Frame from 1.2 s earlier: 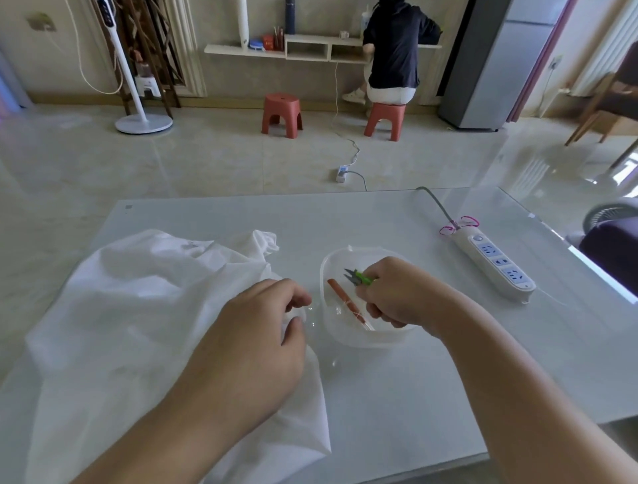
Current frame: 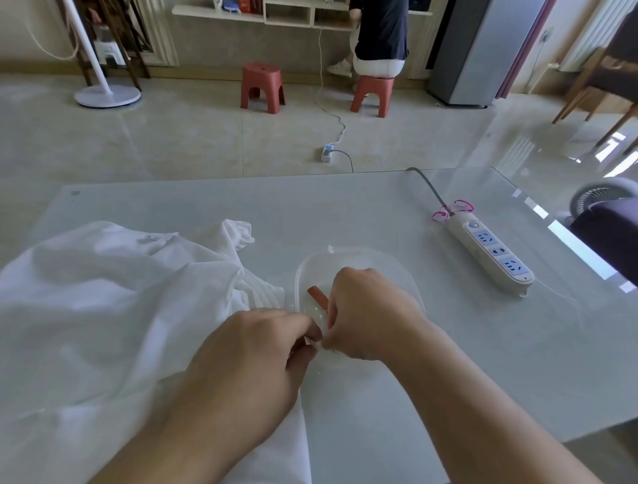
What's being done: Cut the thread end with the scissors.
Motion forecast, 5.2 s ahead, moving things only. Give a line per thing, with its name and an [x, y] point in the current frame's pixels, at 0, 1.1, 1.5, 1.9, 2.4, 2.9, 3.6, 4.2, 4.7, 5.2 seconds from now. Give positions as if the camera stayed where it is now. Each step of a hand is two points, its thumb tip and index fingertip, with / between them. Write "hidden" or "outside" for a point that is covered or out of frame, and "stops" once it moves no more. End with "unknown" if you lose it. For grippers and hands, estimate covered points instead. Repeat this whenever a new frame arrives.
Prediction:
white thread spool with green ends: hidden hidden [344, 291] [364, 287] [372, 279] [244, 284] [156, 354] [168, 356] [173, 364] [177, 366]
threaded sewing needle: hidden hidden hidden [402, 264] [412, 255] [343, 240] [256, 295] [227, 296] [223, 296] [227, 317]
left hand: [311, 344]/[323, 337] [312, 334]/[322, 330] [306, 332]/[331, 300] [345, 271]/[364, 261] [364, 273]/[365, 270] [274, 288]/[274, 281] [151, 343]/[200, 325] [137, 351]/[198, 340] [172, 363]/[206, 350] [154, 360]/[210, 358]
right hand: [333, 322]/[343, 323] [335, 315]/[336, 315] [353, 303]/[357, 305] [409, 283]/[408, 281] [414, 264]/[410, 240] [349, 255]/[331, 212] [281, 269]/[264, 272] [264, 257]/[240, 261] [259, 262]/[233, 262] [241, 276]/[223, 273]

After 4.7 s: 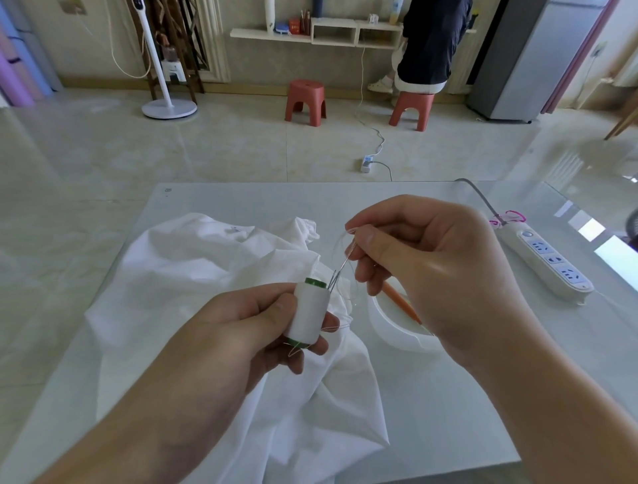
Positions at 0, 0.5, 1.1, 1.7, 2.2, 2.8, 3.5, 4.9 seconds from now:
white thread spool with green ends: [307, 312] [308, 315] [323, 312] [313, 314] [310, 313] [311, 313] [305, 306] hidden
threaded sewing needle: [342, 265] [345, 281] [347, 273] [341, 284] [336, 283] [340, 282] [329, 281] hidden
left hand: [308, 310]/[328, 306] [291, 309]/[330, 312] [308, 305]/[335, 308] [301, 304]/[329, 307] [296, 301]/[325, 306] [298, 302]/[325, 302] [289, 299]/[316, 298] [360, 329]/[378, 321]
right hand: [368, 241]/[355, 238] [355, 251]/[346, 246] [354, 248]/[352, 250] [340, 274]/[338, 269] [331, 275]/[328, 274] [346, 255]/[339, 260] [333, 272]/[329, 272] [388, 296]/[403, 305]

